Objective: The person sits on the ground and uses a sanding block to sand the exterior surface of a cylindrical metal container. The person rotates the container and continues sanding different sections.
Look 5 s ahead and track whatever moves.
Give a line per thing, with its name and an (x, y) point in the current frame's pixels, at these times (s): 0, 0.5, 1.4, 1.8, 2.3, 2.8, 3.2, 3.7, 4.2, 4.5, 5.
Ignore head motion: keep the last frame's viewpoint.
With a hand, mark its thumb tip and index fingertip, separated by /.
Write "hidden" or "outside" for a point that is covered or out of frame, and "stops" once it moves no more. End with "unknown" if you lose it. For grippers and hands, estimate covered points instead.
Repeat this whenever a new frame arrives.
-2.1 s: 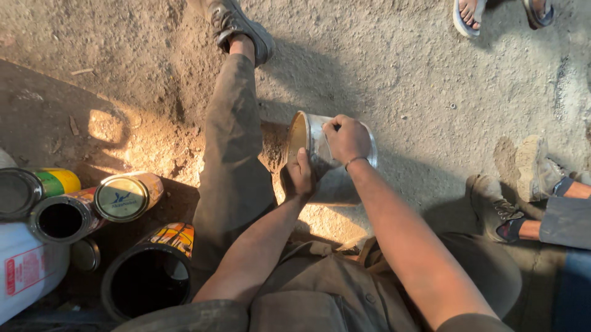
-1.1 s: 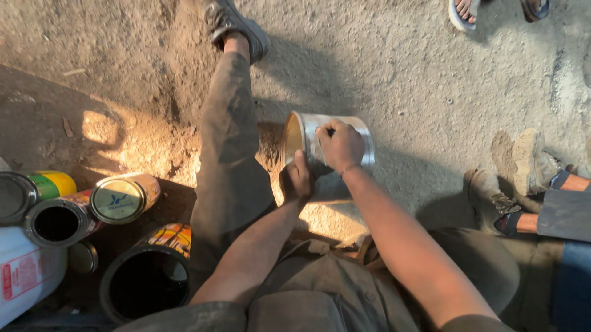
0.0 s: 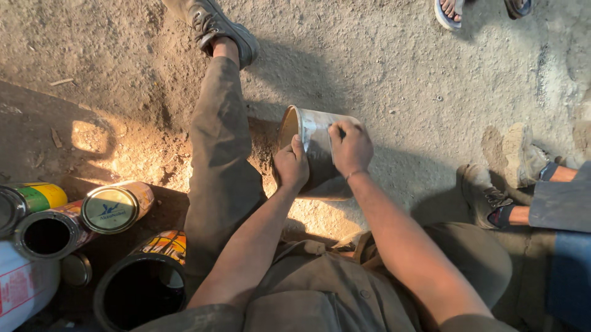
small dark sanding block: (340, 133) (337, 151) (331, 153) (334, 159) (333, 155) (338, 159) (337, 147) (340, 151) (339, 155) (340, 127) (342, 127)
left hand: (298, 137)/(303, 154) (298, 134)/(303, 154) (299, 134)/(303, 153) (299, 131)/(305, 151) (299, 133)/(304, 150) (299, 129)/(304, 143) (300, 130)/(303, 144) (300, 128)/(304, 143) (300, 125)/(303, 138) (300, 127)/(304, 140) (301, 122)/(304, 138)
right hand: (332, 128)/(336, 128) (326, 160)/(334, 144) (325, 170)/(324, 149) (326, 172)/(327, 152) (327, 167)/(326, 149) (329, 168)/(331, 152) (331, 155)/(332, 141) (333, 161)/(334, 148) (334, 162)/(333, 147) (335, 130)/(334, 123) (338, 135)/(337, 126)

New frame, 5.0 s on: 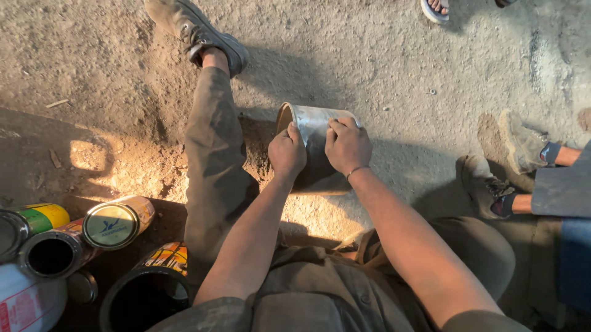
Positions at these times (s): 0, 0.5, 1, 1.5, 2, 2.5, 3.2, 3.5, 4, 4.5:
small dark sanding block: (334, 124) (334, 126) (329, 132) (324, 133) (319, 134) (314, 136) (309, 147) (304, 139) (302, 131) (305, 127)
left hand: (293, 123)/(298, 138) (293, 121)/(299, 136) (292, 119)/(300, 132) (292, 118)/(299, 134) (292, 118)/(299, 131) (291, 120)/(299, 133) (290, 132)/(299, 145) stops
right hand: (331, 132)/(330, 124) (329, 135)/(330, 125) (325, 142)/(323, 130) (320, 145)/(319, 133) (317, 145)/(316, 133) (312, 153)/(309, 135) (308, 166)/(304, 150) (305, 152)/(301, 139) (301, 141)/(298, 130) (303, 132)/(302, 124)

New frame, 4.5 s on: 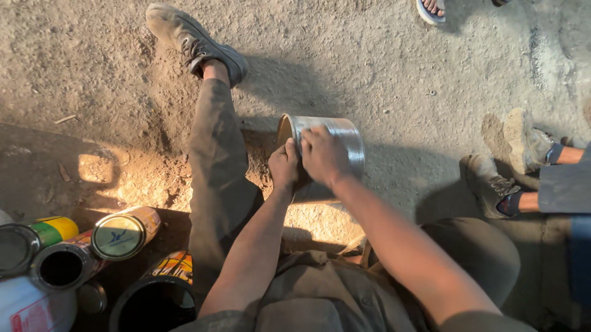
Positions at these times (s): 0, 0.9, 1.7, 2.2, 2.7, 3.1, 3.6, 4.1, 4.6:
small dark sanding block: (307, 136) (314, 138) (313, 151) (312, 149) (313, 148) (320, 158) (314, 153) (316, 161) (330, 162)
right hand: (305, 141)/(303, 133) (311, 144)/(309, 133) (315, 165)/(312, 153) (315, 162)/(312, 150) (314, 157)/(312, 147) (317, 171)/(314, 160) (313, 166)/(308, 151) (314, 171)/(310, 157) (326, 171)/(324, 158)

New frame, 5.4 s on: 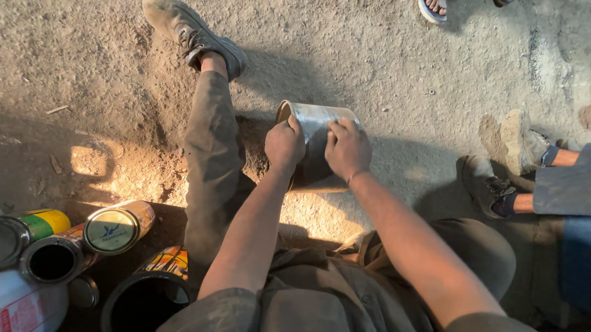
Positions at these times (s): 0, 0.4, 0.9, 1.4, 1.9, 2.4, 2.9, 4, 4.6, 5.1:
small dark sanding block: (334, 126) (335, 118) (336, 121) (338, 122) (335, 125) (336, 129) (335, 136) (339, 150) (347, 127) (344, 120)
right hand: (331, 134)/(329, 123) (334, 126)/(331, 119) (334, 135)/(332, 124) (334, 133)/(333, 122) (329, 129)/(333, 119) (328, 133)/(334, 122) (326, 147)/(334, 135) (334, 157)/(337, 144) (343, 133)/(340, 123) (341, 132)/(340, 124)

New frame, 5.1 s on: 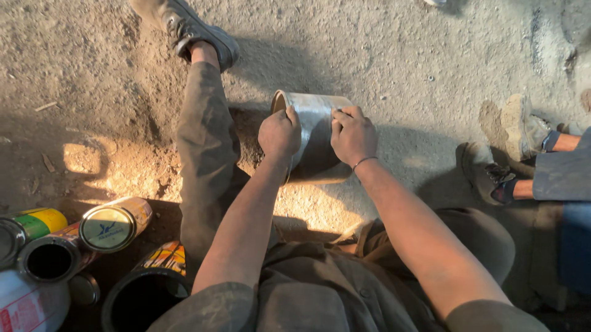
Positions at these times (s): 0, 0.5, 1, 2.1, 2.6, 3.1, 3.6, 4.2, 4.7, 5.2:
small dark sanding block: (338, 114) (336, 114) (336, 116) (348, 137) (349, 138) (349, 138) (348, 138) (341, 130) (340, 126) (341, 119)
right hand: (335, 126)/(333, 118) (334, 123)/(331, 114) (334, 122)/(333, 115) (342, 147)/(341, 135) (345, 145)/(342, 133) (346, 144)/(343, 132) (345, 144)/(341, 132) (336, 140)/(334, 129) (337, 136)/(335, 127) (337, 126)/(334, 117)

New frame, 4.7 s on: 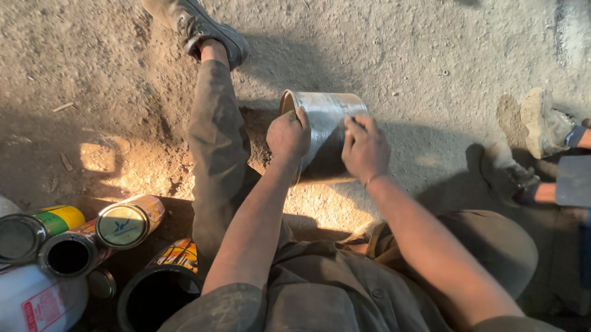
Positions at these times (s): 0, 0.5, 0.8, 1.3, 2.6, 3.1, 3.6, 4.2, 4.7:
silver cylindrical metal can: (324, 136) (325, 135) (326, 135) (328, 133) (324, 145) (325, 148) (324, 148) stops
small dark sanding block: (352, 123) (353, 115) (350, 143) (349, 141) (351, 133) (333, 147) (320, 147) (360, 127) (360, 122)
left hand: (301, 108)/(299, 122) (302, 106)/(299, 122) (301, 107)/(298, 122) (303, 107)/(300, 122) (299, 127)/(299, 139) (301, 129)/(303, 140) (298, 130)/(300, 142) stops
right hand: (349, 132)/(347, 124) (349, 123)/(345, 114) (346, 148)/(344, 136) (345, 151)/(343, 139) (343, 139)/(343, 130) (332, 156)/(332, 147) (325, 158)/(320, 147) (352, 129)/(351, 121) (354, 123)/(353, 118)

